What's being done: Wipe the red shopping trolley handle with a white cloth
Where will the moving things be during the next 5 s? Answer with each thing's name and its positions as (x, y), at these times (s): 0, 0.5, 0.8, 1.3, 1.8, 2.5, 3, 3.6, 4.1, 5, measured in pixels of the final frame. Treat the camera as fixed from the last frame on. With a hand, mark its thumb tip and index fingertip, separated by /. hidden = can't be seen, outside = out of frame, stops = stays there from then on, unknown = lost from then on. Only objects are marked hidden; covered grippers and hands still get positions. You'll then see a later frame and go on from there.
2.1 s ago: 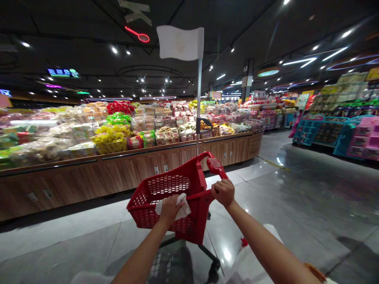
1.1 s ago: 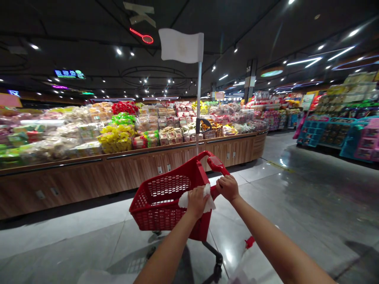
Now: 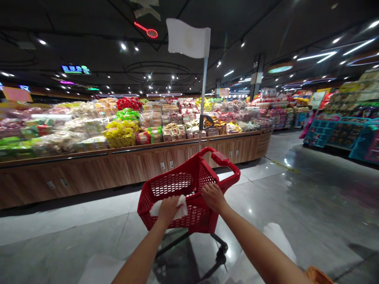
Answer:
red shopping trolley: (184, 196) (181, 195) (189, 194) (193, 190) (194, 190) (205, 189) (200, 181) (188, 188) (183, 188) (168, 197)
white cloth: (172, 207) (183, 201) (166, 211) (180, 213) (163, 215) (176, 213) (189, 210) (177, 201) (177, 201) (159, 202)
left hand: (180, 205)/(179, 199) (195, 197)/(194, 192) (174, 208)/(176, 201) (189, 206)/(192, 198) (165, 215)/(172, 211) (176, 210)/(179, 209) (189, 209)/(194, 204) (175, 202)/(181, 198) (174, 202)/(183, 196) (169, 206)/(167, 198)
right hand: (203, 192)/(204, 194) (200, 193)/(199, 194) (208, 189)/(208, 191) (201, 206)/(196, 195) (207, 203)/(203, 190) (201, 218)/(205, 223) (208, 212)/(205, 211) (210, 219)/(207, 215) (199, 215)/(204, 213) (199, 207)/(201, 210)

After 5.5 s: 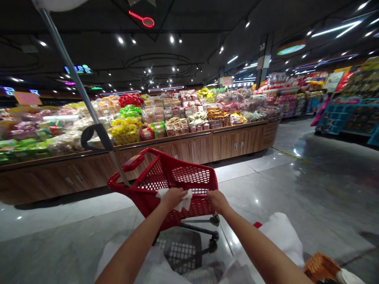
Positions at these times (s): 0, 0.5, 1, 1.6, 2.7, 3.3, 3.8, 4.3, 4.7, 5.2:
red shopping trolley: (169, 192) (168, 191) (172, 191) (171, 189) (181, 190) (192, 188) (205, 183) (208, 180) (208, 173) (207, 174)
white cloth: (176, 198) (179, 199) (136, 192) (188, 198) (142, 189) (143, 186) (168, 184) (186, 173) (193, 169) (192, 168)
left hand: (182, 198)/(186, 194) (190, 198)/(189, 194) (144, 190)/(151, 187) (194, 197)/(198, 193) (146, 194)/(156, 189) (150, 188)/(154, 182) (165, 182)/(173, 179) (187, 175)/(195, 167) (194, 169)/(198, 160) (200, 163)/(197, 162)
right hand: (208, 196)/(208, 199) (206, 196)/(205, 198) (208, 193)/(208, 196) (208, 196)/(207, 197) (220, 190)/(218, 191) (174, 199)/(172, 183) (191, 178)/(185, 179) (218, 169)/(212, 175) (214, 167)/(217, 158) (209, 168)/(212, 172)

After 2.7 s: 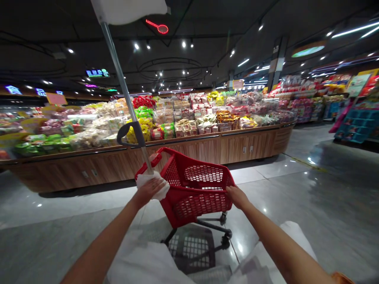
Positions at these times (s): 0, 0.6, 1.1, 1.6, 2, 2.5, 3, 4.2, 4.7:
red shopping trolley: (188, 189) (200, 188) (214, 184) (217, 181) (217, 174) (216, 175) (209, 178) (199, 178) (199, 177)
white cloth: (153, 185) (155, 182) (177, 182) (195, 173) (202, 169) (201, 168) (192, 170) (189, 172) (181, 174)
left hand: (156, 190)/(165, 186) (161, 184)/(165, 180) (175, 180)/(182, 177) (196, 175)/(204, 168) (203, 170)/(208, 161) (210, 164)/(207, 163) (205, 164)/(202, 166) (205, 166)/(203, 170) (199, 169)/(196, 165)
right hand: (228, 193)/(226, 193) (182, 197)/(180, 182) (200, 178)/(194, 179) (227, 171)/(220, 177) (223, 169)/(227, 160) (218, 170)/(221, 174) (216, 174)/(219, 179) (207, 173)/(208, 176) (207, 174)/(209, 178)

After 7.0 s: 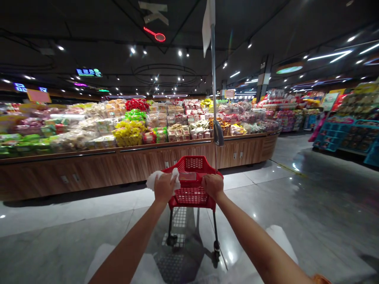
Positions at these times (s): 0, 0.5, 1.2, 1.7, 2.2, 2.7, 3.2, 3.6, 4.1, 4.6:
red shopping trolley: (192, 184) (194, 184) (196, 183) (196, 182) (191, 189) (187, 190) (185, 190) (186, 191) (188, 192) (189, 192)
white cloth: (163, 181) (165, 180) (187, 190) (193, 186) (185, 192) (184, 193) (204, 190) (176, 198) (172, 199) (191, 198)
left hand: (176, 175)/(174, 176) (173, 173)/(169, 181) (190, 184)/(190, 188) (197, 177)/(197, 183) (193, 184)/(194, 187) (191, 190)/(190, 187) (213, 188)/(211, 183) (183, 195)/(184, 191) (178, 198)/(179, 195) (199, 195)/(199, 191)
right hand: (204, 177)/(205, 182) (209, 177)/(210, 182) (208, 182)/(205, 185) (204, 183)/(205, 186) (225, 179)/(226, 188) (222, 177)/(224, 184) (222, 178)/(223, 185) (227, 175)/(228, 182) (230, 175)/(231, 181) (205, 192)/(205, 194)

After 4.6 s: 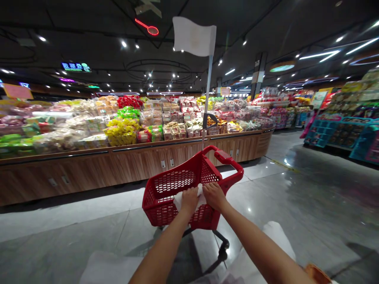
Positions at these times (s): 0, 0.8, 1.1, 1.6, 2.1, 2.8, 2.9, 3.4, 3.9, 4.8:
red shopping trolley: (187, 192) (192, 191) (196, 188) (202, 184) (204, 181) (208, 180) (209, 179) (208, 180) (207, 179) (199, 184)
white cloth: (189, 198) (192, 199) (160, 214) (177, 214) (178, 208) (186, 206) (185, 204) (190, 204) (191, 204) (188, 206)
left hand: (197, 194)/(198, 190) (201, 196)/(200, 189) (160, 215)/(167, 207) (176, 217)/(185, 206) (182, 215)/(189, 206) (194, 214)/(198, 205) (189, 208)/(194, 202) (193, 210)/(200, 203) (198, 210)/(200, 204) (196, 211)/(197, 206)
right hand: (204, 191)/(203, 193) (206, 190)/(207, 189) (211, 186)/(214, 185) (199, 213)/(193, 198) (185, 221)/(185, 212) (198, 214)/(197, 212) (200, 213)/(199, 214) (206, 212)/(206, 213) (206, 209)/(205, 210) (216, 208)/(215, 208)

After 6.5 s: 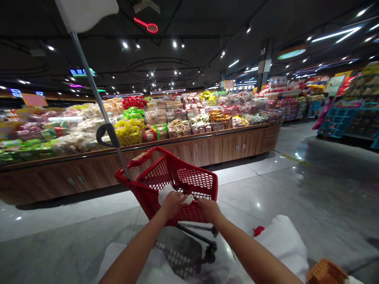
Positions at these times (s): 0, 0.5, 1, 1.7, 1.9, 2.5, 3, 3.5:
red shopping trolley: (173, 189) (177, 191) (179, 191) (177, 191) (178, 193) (176, 191) (177, 191) (180, 192)
white cloth: (174, 196) (170, 198) (158, 193) (180, 197) (148, 191) (178, 197) (188, 199) (149, 193)
left hand: (183, 203)/(186, 197) (186, 200)/(185, 195) (170, 194)/(172, 192) (186, 199)/(190, 195) (158, 193)/(163, 190) (183, 198)/(187, 194) (196, 200)/(199, 196) (159, 192)/(165, 189)
right hand: (201, 206)/(198, 205) (211, 201)/(210, 202) (216, 198)/(215, 200) (213, 199)/(212, 201) (216, 197)/(215, 199) (214, 198)/(213, 200) (212, 200)/(210, 201) (217, 197)/(216, 199)

